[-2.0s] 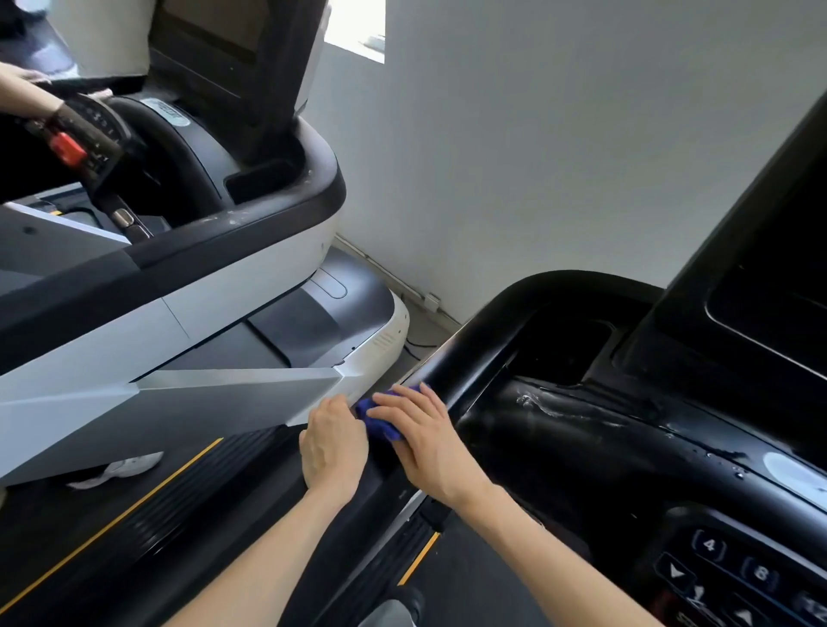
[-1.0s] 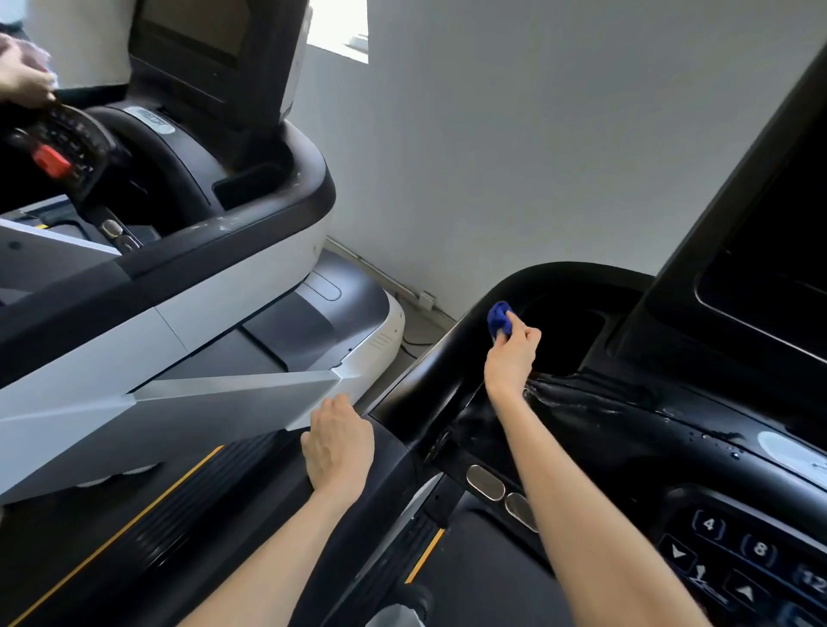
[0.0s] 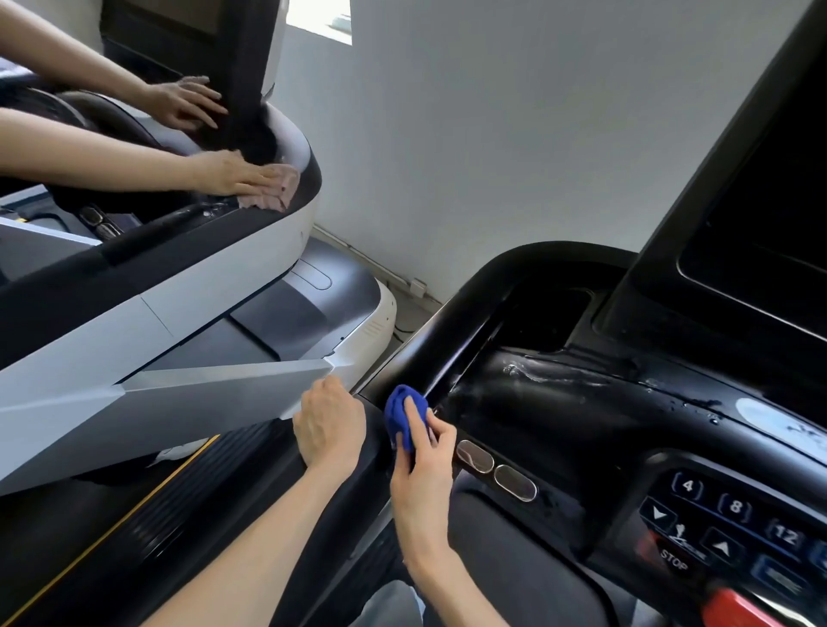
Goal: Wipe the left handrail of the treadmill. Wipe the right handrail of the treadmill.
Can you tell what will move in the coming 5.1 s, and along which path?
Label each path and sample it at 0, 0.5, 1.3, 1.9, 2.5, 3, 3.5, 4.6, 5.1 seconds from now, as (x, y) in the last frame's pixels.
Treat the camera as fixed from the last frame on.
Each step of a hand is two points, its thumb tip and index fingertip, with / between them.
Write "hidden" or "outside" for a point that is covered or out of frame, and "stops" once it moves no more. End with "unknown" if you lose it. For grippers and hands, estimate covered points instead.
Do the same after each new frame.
blue cleaning cloth: (406, 414) (415, 372) (560, 275) (507, 269) (497, 256) (483, 257) (529, 249) outside outside
left hand: (330, 394)/(333, 392) (344, 391)/(356, 374) (483, 337)/(447, 305) (478, 329)/(455, 304) (486, 328)/(449, 300) (483, 328)/(448, 301) (485, 331)/(450, 303) (784, 270)/(813, 279) outside
right hand: (398, 438)/(403, 400) (408, 400)/(412, 366) (568, 273)/(570, 256) (513, 282)/(504, 264) (499, 261)/(496, 259) (482, 256)/(484, 260) (531, 258)/(532, 247) outside outside

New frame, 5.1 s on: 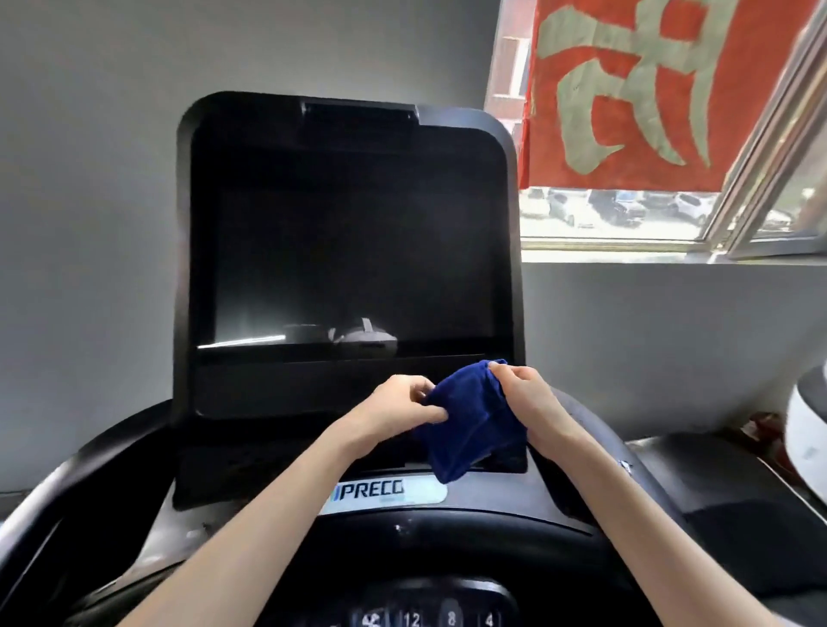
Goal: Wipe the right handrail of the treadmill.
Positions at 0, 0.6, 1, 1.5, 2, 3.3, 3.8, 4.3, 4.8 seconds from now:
blue cleaning cloth: (470, 418) (613, 362) (568, 408) (525, 391) (553, 405) (510, 381) (583, 430) (624, 473) (539, 410)
left hand: (445, 418)/(448, 410) (520, 428)/(518, 402) (519, 486)/(504, 436) (496, 423)/(499, 395) (502, 424)/(499, 399) (505, 426)/(489, 405) (499, 445)/(489, 404) (535, 472)/(521, 431) (509, 462)/(499, 415)
right hand: (490, 366)/(482, 393) (632, 339)/(619, 350) (559, 422)/(568, 396) (526, 394)/(519, 368) (556, 396)/(571, 391) (499, 401)/(511, 363) (557, 436)/(605, 414) (592, 476)/(647, 458) (532, 427)/(520, 410)

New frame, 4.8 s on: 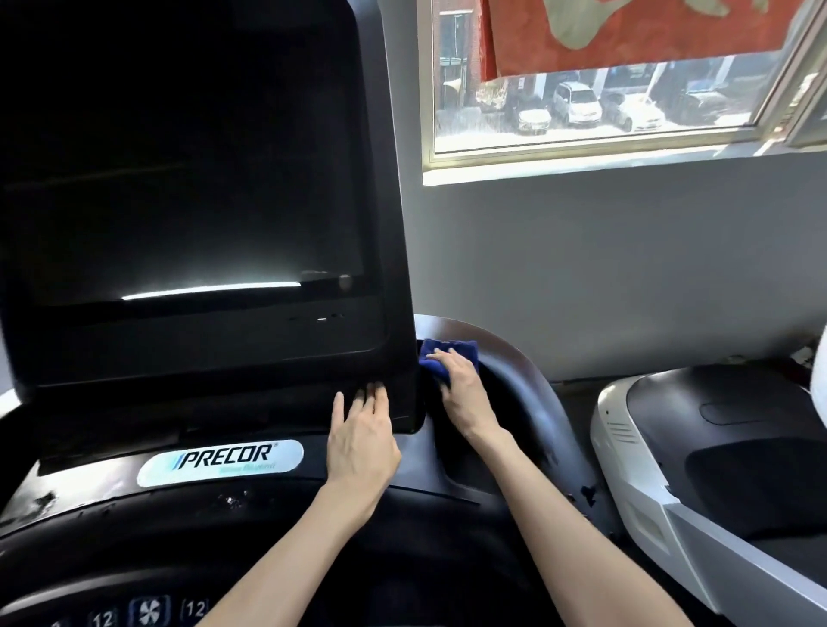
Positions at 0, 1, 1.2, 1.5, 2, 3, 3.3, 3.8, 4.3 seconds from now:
blue cleaning cloth: (450, 358) (412, 442) (361, 447) (397, 449) (380, 462) (519, 376) (484, 348) (503, 368) (485, 349)
left hand: (379, 424)/(376, 370) (316, 418)/(354, 391) (298, 432)/(335, 412) (284, 435)/(324, 409) (329, 435)/(357, 400) (402, 411)/(404, 409) (405, 411)/(406, 406) (412, 414)/(412, 409) (406, 413)/(391, 398)
right hand: (437, 378)/(428, 359) (382, 463)/(381, 436) (320, 476)/(335, 425) (349, 470)/(367, 423) (348, 495)/(349, 446) (486, 403)/(523, 354) (448, 379)/(494, 323) (483, 380)/(509, 341) (460, 367)/(490, 326)

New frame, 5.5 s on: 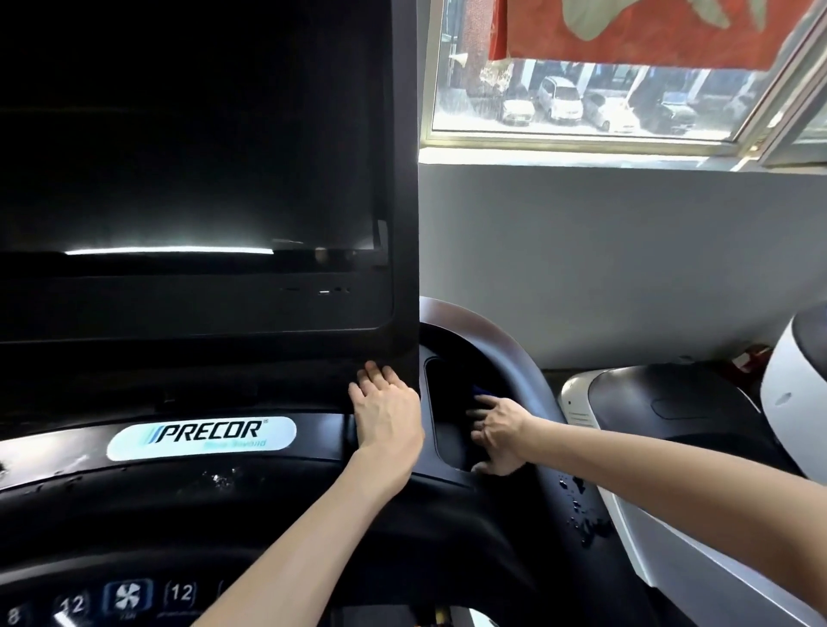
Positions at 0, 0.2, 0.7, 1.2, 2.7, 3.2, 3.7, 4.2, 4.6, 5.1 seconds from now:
blue cleaning cloth: (479, 393) (463, 373) (475, 381) (491, 391) (490, 352) (475, 332) (520, 390) (574, 533) (565, 503) (573, 534)
left hand: (398, 405)/(377, 361) (398, 403)/(378, 361) (400, 414)/(380, 362) (405, 419)/(381, 361) (403, 404)/(376, 363) (401, 404)/(378, 361) (401, 414)/(381, 362) (402, 449)/(411, 409) (412, 508)/(409, 452) (413, 518)/(414, 431)
right hand: (481, 457)/(480, 427) (486, 422)/(495, 432) (474, 434)/(471, 421) (485, 400)/(486, 378) (463, 357)/(510, 323) (443, 353)/(473, 305) (494, 407)/(547, 368) (537, 551)/(623, 516) (523, 514)/(606, 481) (526, 565)/(622, 533)

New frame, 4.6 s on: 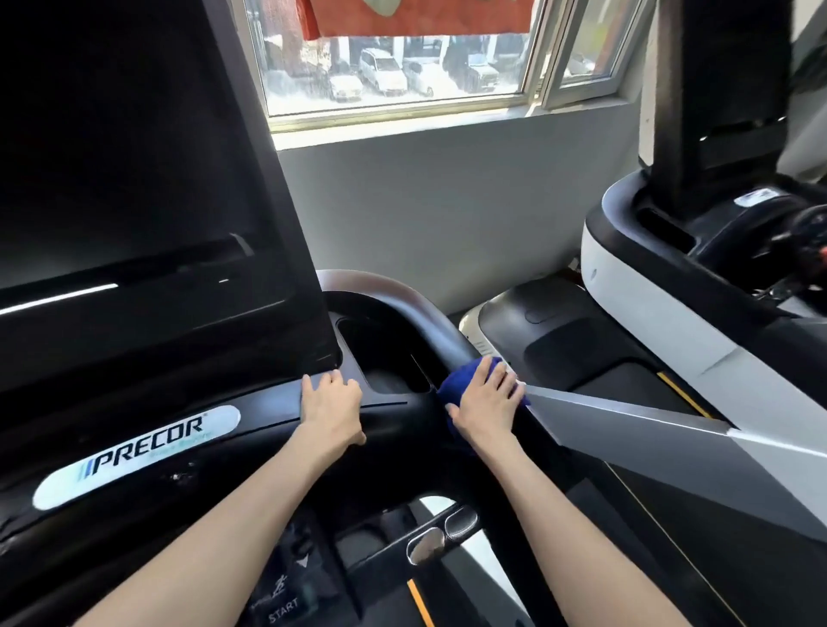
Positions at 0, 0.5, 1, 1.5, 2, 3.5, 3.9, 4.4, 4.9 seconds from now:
blue cleaning cloth: (473, 384) (484, 403) (416, 320) (471, 386) (484, 402) (415, 562) (373, 592) (376, 563) (385, 566)
left hand: (363, 434)/(347, 395) (367, 442)/(345, 378) (369, 445)/(346, 378) (372, 449)/(346, 381) (376, 452)/(346, 390) (303, 478)/(286, 456) (263, 491)/(275, 474) (274, 518)/(274, 479) (273, 527)/(273, 472)
right hand: (447, 405)/(494, 357) (460, 438)/(513, 388) (402, 343)/(443, 304) (449, 414)/(498, 362) (462, 430)/(513, 371) (413, 610)/(393, 545) (343, 613)/(339, 558) (387, 605)/(361, 561) (396, 604)/(357, 541)

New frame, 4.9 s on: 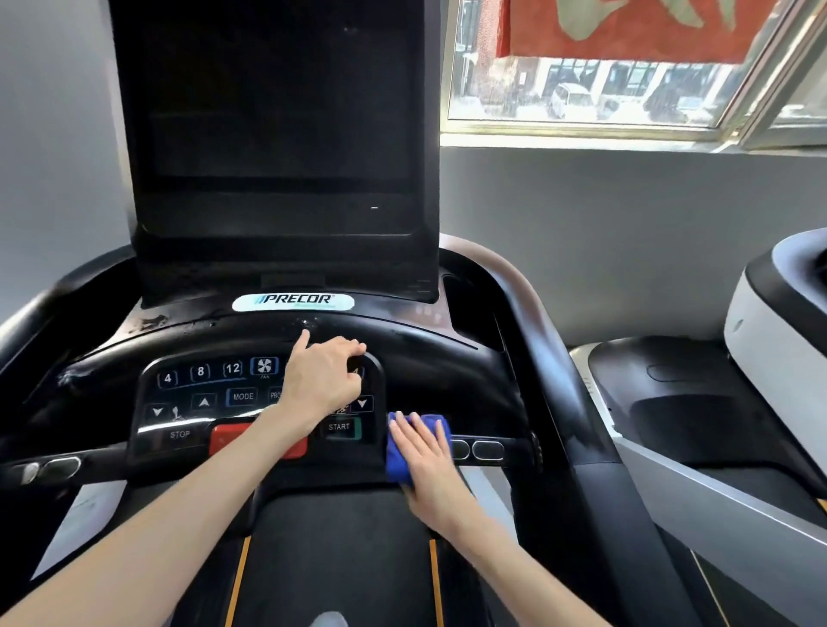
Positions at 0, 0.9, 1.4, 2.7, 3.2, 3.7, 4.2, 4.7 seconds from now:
blue cleaning cloth: (415, 446) (459, 455) (512, 455) (373, 298) (384, 299) (345, 286) (348, 278) (291, 288)
left hand: (351, 367)/(363, 338) (353, 364)/(365, 339) (342, 374)/(352, 369) (320, 310)/(329, 305) (299, 296)/(319, 298) (242, 303)/(250, 299) (232, 305)/(253, 293) (229, 306)/(253, 280)
right hand: (413, 477)/(401, 416) (469, 500)/(440, 440) (514, 493)/(497, 435) (343, 302)/(360, 278) (360, 312)/(379, 288) (301, 286)/(329, 283) (323, 279)/(342, 262) (279, 285)/(288, 285)

